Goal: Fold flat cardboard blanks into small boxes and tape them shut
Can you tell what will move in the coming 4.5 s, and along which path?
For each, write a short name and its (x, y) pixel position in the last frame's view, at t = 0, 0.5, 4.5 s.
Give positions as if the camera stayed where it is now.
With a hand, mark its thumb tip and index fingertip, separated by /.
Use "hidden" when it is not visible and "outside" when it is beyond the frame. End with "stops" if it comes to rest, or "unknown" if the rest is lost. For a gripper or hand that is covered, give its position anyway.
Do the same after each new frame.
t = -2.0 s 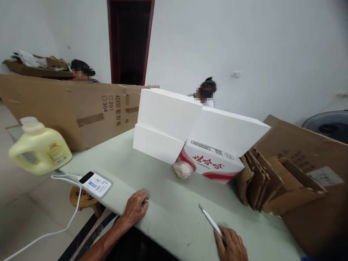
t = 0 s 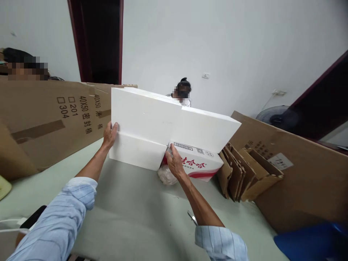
left hand: (117, 123)/(116, 126) (117, 126)/(112, 126) (188, 170)/(191, 166)
right hand: (166, 151)/(169, 142) (163, 151)/(168, 140) (224, 149)/(225, 143)

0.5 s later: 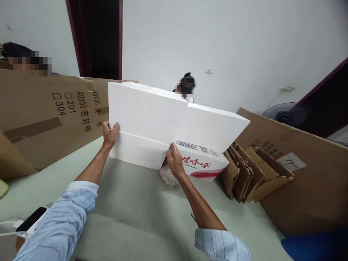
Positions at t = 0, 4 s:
left hand: (117, 123)/(111, 123) (192, 171)/(195, 166)
right hand: (166, 150)/(170, 139) (231, 149)/(232, 142)

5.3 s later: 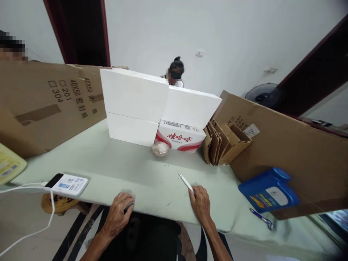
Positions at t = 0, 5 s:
crumpled clear plastic bundle: (160, 149) (134, 222)
right hand: (191, 189)/(189, 189) (144, 217)/(148, 232)

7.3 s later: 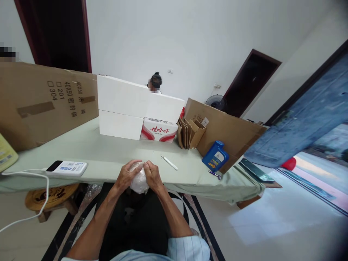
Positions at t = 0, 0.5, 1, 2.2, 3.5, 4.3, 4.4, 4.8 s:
crumpled clear plastic bundle: (139, 179) (139, 175) (137, 173) (137, 171) (136, 169) (132, 173) stops
left hand: (142, 166)/(140, 162) (138, 163)/(135, 162) (135, 160)/(133, 159) (132, 159)/(133, 159) (132, 163)/(133, 161) (130, 162)/(128, 159) (130, 163)/(129, 159) (132, 165)/(131, 159)
right hand: (145, 163)/(147, 172) (148, 162)/(145, 173) (150, 160)/(142, 168) (145, 158)/(146, 169) (144, 163)/(140, 164) (139, 164)/(136, 162) (141, 162)/(137, 163) (145, 159)/(140, 158)

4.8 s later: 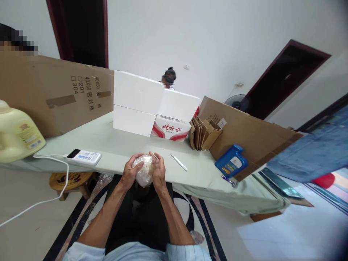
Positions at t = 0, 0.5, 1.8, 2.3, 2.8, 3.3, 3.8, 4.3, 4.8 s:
crumpled clear plastic bundle: (145, 170) (144, 170) (147, 173) (148, 172) (144, 175) (142, 163) (144, 164) (145, 170) (150, 164)
left hand: (143, 162)/(143, 155) (143, 162)/(143, 154) (145, 163)/(147, 158) (141, 159)/(148, 156) (142, 159)/(144, 153) (136, 152)/(136, 149) (139, 155)/(136, 154) (144, 159)/(142, 158) (146, 167)/(141, 154)
right hand: (156, 157)/(151, 155) (154, 158)/(144, 154) (155, 159)/(148, 161) (155, 157)/(151, 164) (150, 159)/(148, 153) (154, 160)/(148, 155) (156, 160)/(153, 157) (154, 161)/(150, 162) (150, 170)/(155, 161)

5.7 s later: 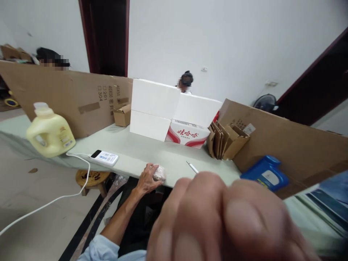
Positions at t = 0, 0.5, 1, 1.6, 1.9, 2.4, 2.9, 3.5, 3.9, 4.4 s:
crumpled clear plastic bundle: (161, 173) (159, 175) (156, 174) (158, 173) (165, 166) (171, 146) (172, 142) stops

